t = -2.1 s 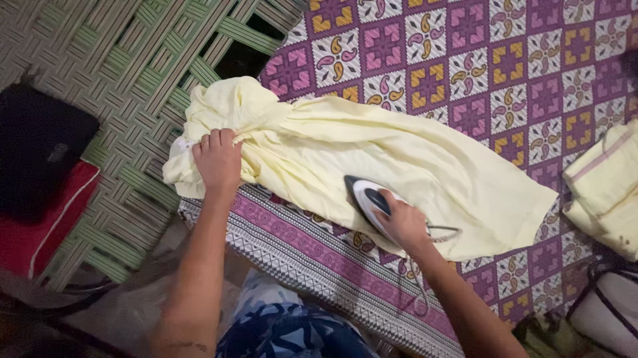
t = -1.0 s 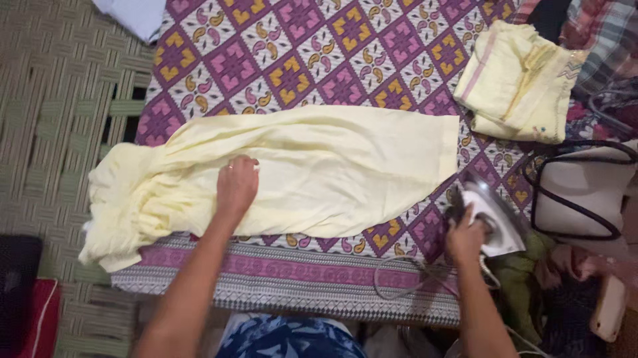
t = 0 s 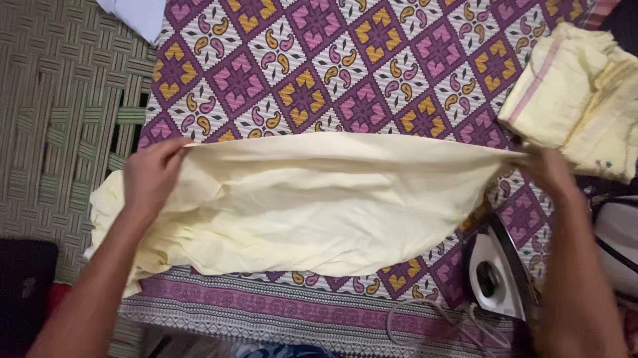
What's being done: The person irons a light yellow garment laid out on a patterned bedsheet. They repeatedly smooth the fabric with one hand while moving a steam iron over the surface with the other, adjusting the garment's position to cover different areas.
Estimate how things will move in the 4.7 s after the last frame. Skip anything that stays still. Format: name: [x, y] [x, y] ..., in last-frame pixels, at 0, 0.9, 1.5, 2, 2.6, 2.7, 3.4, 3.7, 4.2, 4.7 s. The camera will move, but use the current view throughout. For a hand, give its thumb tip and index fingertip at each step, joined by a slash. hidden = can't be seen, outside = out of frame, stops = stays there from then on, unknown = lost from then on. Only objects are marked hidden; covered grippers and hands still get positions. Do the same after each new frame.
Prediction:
white and black electric iron: [498, 271] [498, 271] [498, 271] [498, 271] [498, 271] [498, 271] [498, 271] [504, 275] [512, 265] [414, 219]
light yellow trousers with gathered waist: [304, 209] [338, 207] [307, 300] [322, 220] [317, 193] [317, 193] [295, 173] stops
left hand: [186, 151]/[189, 142] [59, 266]/[65, 253] outside [176, 181]/[179, 177] [196, 112]/[191, 113] [198, 118]/[192, 118] [328, 283]/[327, 254] [355, 283]/[362, 257] [377, 273]/[383, 259] [341, 274]/[344, 268]
right hand: [498, 165]/[506, 156] outside outside outside [533, 52]/[545, 58] [525, 55]/[534, 60] [436, 244]/[445, 237] [469, 274]/[485, 274] [497, 259]/[526, 258] [442, 221]/[458, 220]

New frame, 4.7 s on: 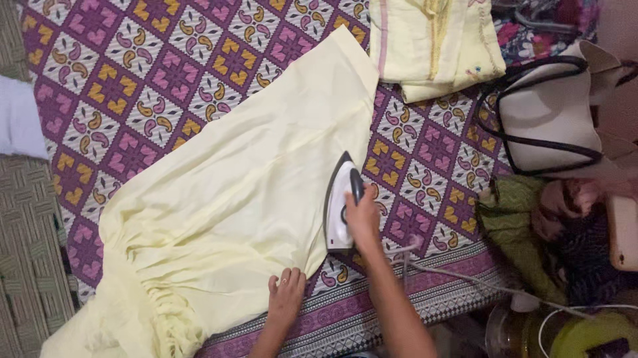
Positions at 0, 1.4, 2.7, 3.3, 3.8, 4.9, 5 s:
white and black electric iron: [343, 202] [356, 176] [361, 165] [334, 277] [333, 229] [342, 238] [344, 228]
left hand: [298, 286]/[299, 279] [310, 292]/[301, 277] [302, 299]/[294, 283] [289, 324]/[283, 321] [175, 332]/[137, 340] [217, 329]/[213, 327] [213, 336]/[208, 334]
right hand: [348, 194]/[364, 185] [363, 158]/[383, 146] [361, 143]/[381, 131] [330, 265]/[348, 245] [326, 212]/[342, 193] [350, 257]/[327, 253] [354, 242]/[332, 239]

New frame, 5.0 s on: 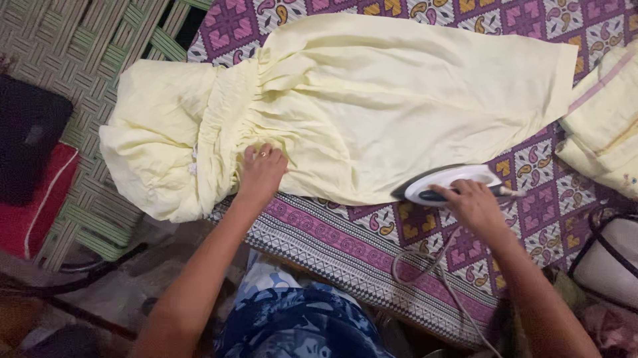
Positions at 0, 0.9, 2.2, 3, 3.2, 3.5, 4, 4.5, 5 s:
white and black electric iron: [447, 185] [391, 187] [360, 190] [359, 185] [347, 187] [369, 175] [333, 170] [380, 168] [339, 173]
left hand: [286, 171]/[282, 166] [287, 160]/[278, 141] [234, 158]/[234, 134] [255, 157]/[252, 146] [268, 173]/[273, 156] [253, 190]/[256, 186] [238, 187]/[241, 187] [229, 186]/[235, 188] [231, 187]/[236, 185]
right hand: [450, 201]/[432, 184] [390, 209]/[372, 190] [350, 211]/[341, 186] [344, 205]/[337, 182] [332, 207]/[321, 185] [365, 190]/[350, 175] [315, 184]/[303, 175] [372, 181]/[358, 169] [322, 186]/[314, 171]

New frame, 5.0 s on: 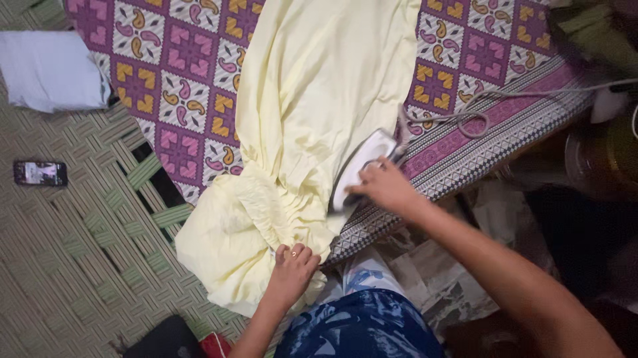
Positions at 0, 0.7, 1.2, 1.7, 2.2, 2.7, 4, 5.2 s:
white and black electric iron: [363, 170] [342, 192] [361, 122] [341, 173] [363, 182] [316, 187] [375, 136] [377, 117]
light yellow trousers with gathered waist: [304, 139] [289, 145] [293, 137] [316, 125] [316, 125] [316, 125] [316, 125] [339, 93]
left hand: [314, 267]/[315, 262] [306, 270]/[307, 265] [312, 272]/[312, 261] [303, 194]/[296, 175] [291, 177]/[286, 166] [296, 176]/[288, 163] [299, 190]/[292, 177] [263, 115]/[267, 95]
right hand: [364, 193]/[346, 189] [346, 178]/[371, 166] [372, 99]/[394, 90] [347, 160]/[367, 146] [366, 167]/[387, 154] [318, 165]/[333, 148] [385, 114]/[404, 103] [384, 93]/[407, 78]

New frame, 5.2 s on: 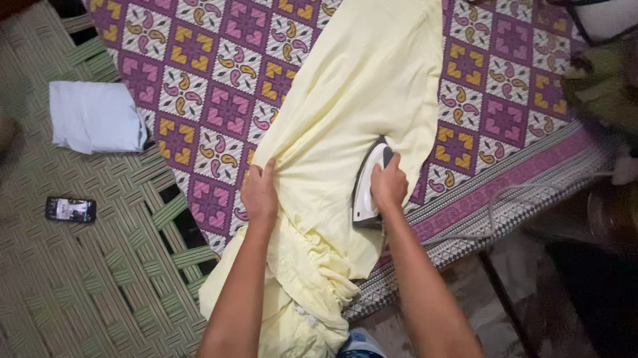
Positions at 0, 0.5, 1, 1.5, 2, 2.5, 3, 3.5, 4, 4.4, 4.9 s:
white and black electric iron: [371, 185] [359, 243] [365, 188] [352, 225] [351, 211] [344, 231] [330, 216] [328, 232] [317, 214] [315, 232] [315, 234]
light yellow trousers with gathered waist: [329, 169] [334, 173] [329, 167] [316, 165] [318, 166] [314, 170] [312, 165] [308, 162] [311, 163] [318, 169] [325, 174]
left hand: [266, 178]/[271, 161] [303, 193]/[297, 187] [296, 214]/[283, 188] [283, 213]/[255, 194] [287, 219]/[266, 196] [281, 220]/[268, 199] [284, 233]/[269, 211] [274, 233]/[267, 215] [270, 233]/[265, 219] [271, 247]/[270, 242] [291, 261]/[283, 258]
right hand: [377, 165]/[399, 153] [358, 242]/[375, 223] [368, 171]/[389, 157] [353, 223]/[368, 202] [350, 200]/[366, 182] [343, 229]/[354, 207] [326, 206]/[338, 184] [332, 244]/[337, 218] [295, 215]/[301, 191] [310, 246]/[310, 218] [294, 241]/[296, 214]

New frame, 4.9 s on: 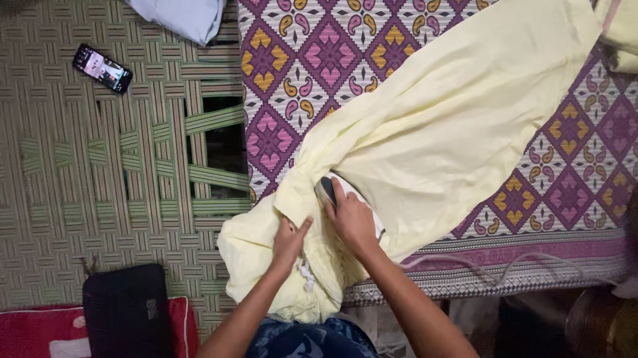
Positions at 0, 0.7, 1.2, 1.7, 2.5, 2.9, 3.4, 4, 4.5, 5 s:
white and black electric iron: [349, 204] [403, 177] [405, 173] [367, 187] [349, 177] [446, 161] [386, 195] [382, 214] [427, 201] [387, 222]
light yellow trousers with gathered waist: [399, 154] [390, 152] [395, 150] [397, 151] [394, 152] [392, 153] [392, 149] [379, 167] [391, 164] [416, 163]
left hand: [307, 217]/[296, 211] [282, 223]/[284, 216] [280, 224]/[281, 218] [278, 225]/[278, 217] [278, 222]/[280, 215] [315, 246]/[306, 233] [309, 274]/[308, 259] [305, 274]/[283, 252] [338, 287]/[339, 272] [355, 289]/[337, 271]
right hand: [326, 203]/[336, 177] [396, 193]/[375, 181] [395, 189]/[379, 176] [353, 206]/[337, 196] [336, 190]/[319, 182] [433, 178]/[419, 165] [375, 220]/[361, 208] [366, 231]/[355, 226] [415, 213]/[401, 205] [372, 239]/[359, 232]

